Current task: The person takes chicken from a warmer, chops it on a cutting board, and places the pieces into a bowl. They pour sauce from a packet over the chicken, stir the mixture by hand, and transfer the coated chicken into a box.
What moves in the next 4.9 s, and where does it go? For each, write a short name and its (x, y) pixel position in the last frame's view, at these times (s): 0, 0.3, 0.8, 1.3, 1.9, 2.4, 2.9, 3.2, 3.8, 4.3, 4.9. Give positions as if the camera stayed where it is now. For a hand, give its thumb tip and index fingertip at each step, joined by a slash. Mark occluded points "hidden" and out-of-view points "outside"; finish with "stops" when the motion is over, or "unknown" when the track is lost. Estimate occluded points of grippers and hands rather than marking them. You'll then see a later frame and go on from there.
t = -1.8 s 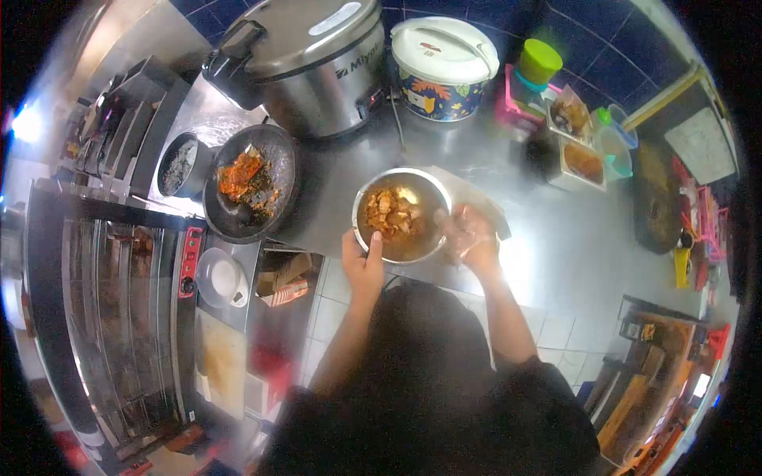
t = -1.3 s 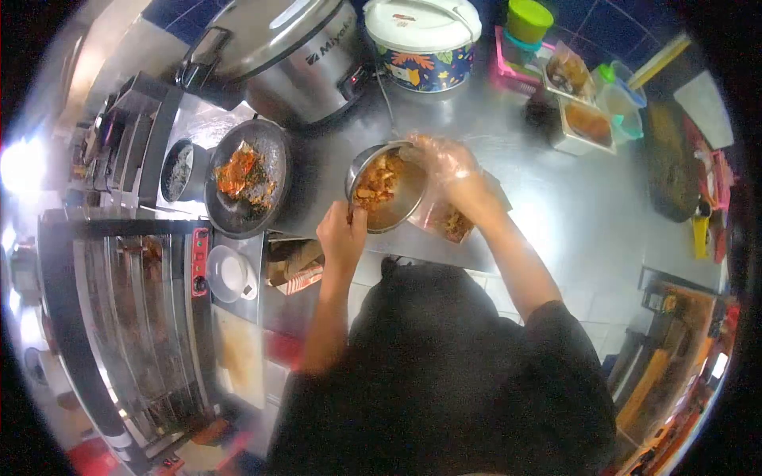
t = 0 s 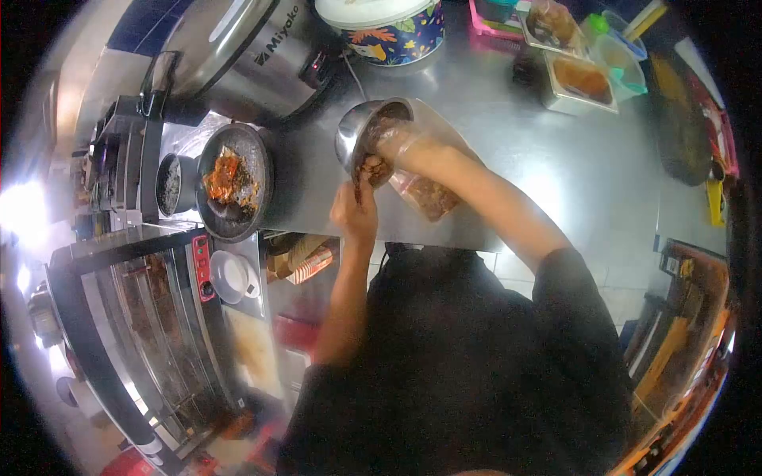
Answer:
stainless steel mixing bowl: (373, 140) (369, 126) (388, 125) (391, 115) (367, 114) (381, 116) (387, 115) (374, 118) (313, 181) (317, 187) (318, 185)
sauce-coated chicken pieces: (376, 168) (378, 150) (408, 133) (412, 129) hidden hidden hidden hidden (408, 150) stops
left hand: (364, 177)/(360, 186) (371, 169)/(366, 178) (387, 167)/(382, 176) (389, 158)/(386, 168) (360, 148)/(361, 160) (365, 154)/(357, 167) (372, 156)/(363, 170) (362, 157)/(353, 173) (316, 209)/(318, 214) (320, 217)/(323, 227) (317, 213)/(322, 213)
right hand: (388, 152)/(379, 143) (386, 146)/(380, 138) (395, 147)/(397, 143) (404, 155)/(404, 135) (411, 142)/(405, 135) (403, 153)/(403, 146) (392, 151)/(389, 148) (413, 153)/(411, 149) (413, 142)/(406, 136) (410, 153)/(400, 145) (416, 153)/(414, 138)

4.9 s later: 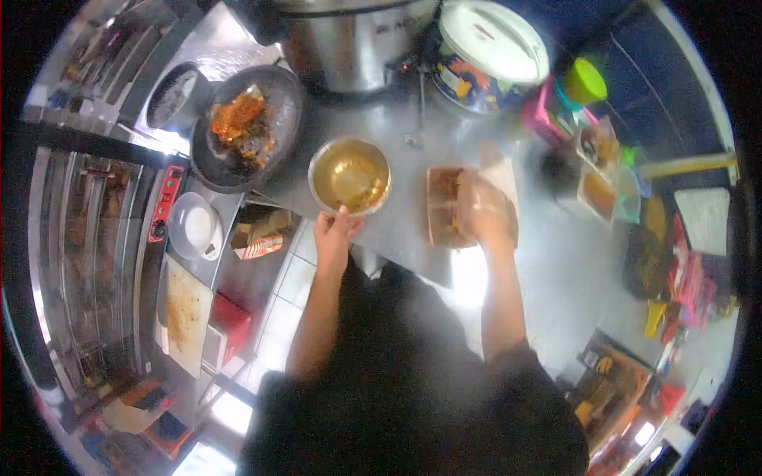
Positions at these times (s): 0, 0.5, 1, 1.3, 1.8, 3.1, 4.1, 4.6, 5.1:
stainless steel mixing bowl: (349, 176) (348, 177) (347, 159) stops
white-handled kitchen knife: hidden hidden (161, 316) (161, 316) (161, 316) (165, 314) (183, 315) (174, 318) (170, 318)
left hand: (342, 204)/(344, 205) (336, 210)/(343, 215) (304, 239)/(307, 232) (253, 323)/(250, 315) (201, 371)/(204, 365) (170, 361)/(162, 350) (190, 359)/(177, 346) (188, 361)/(176, 350) (181, 353)/(160, 341)
right hand: (469, 195)/(470, 181) (497, 164)/(456, 157) (352, 178)/(330, 163) (174, 294)/(176, 272) (182, 312)/(178, 301) (155, 289)/(153, 299) (185, 288)/(182, 291) (171, 285)/(171, 292) (266, 238)/(270, 229)

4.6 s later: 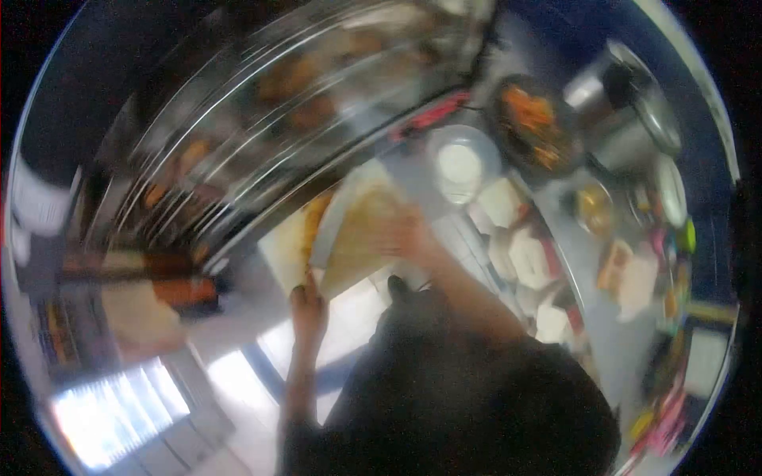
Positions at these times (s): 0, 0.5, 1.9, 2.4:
stainless steel mixing bowl: (593, 207) (593, 207) (488, 42) (499, 54)
left hand: (317, 295)/(311, 273) (326, 281)/(315, 251) (442, 348)/(412, 343) (435, 299)/(428, 283)
right hand: (411, 199)/(380, 204) (540, 225)/(537, 219) (507, 46)/(502, 48) (566, 276)/(555, 273)

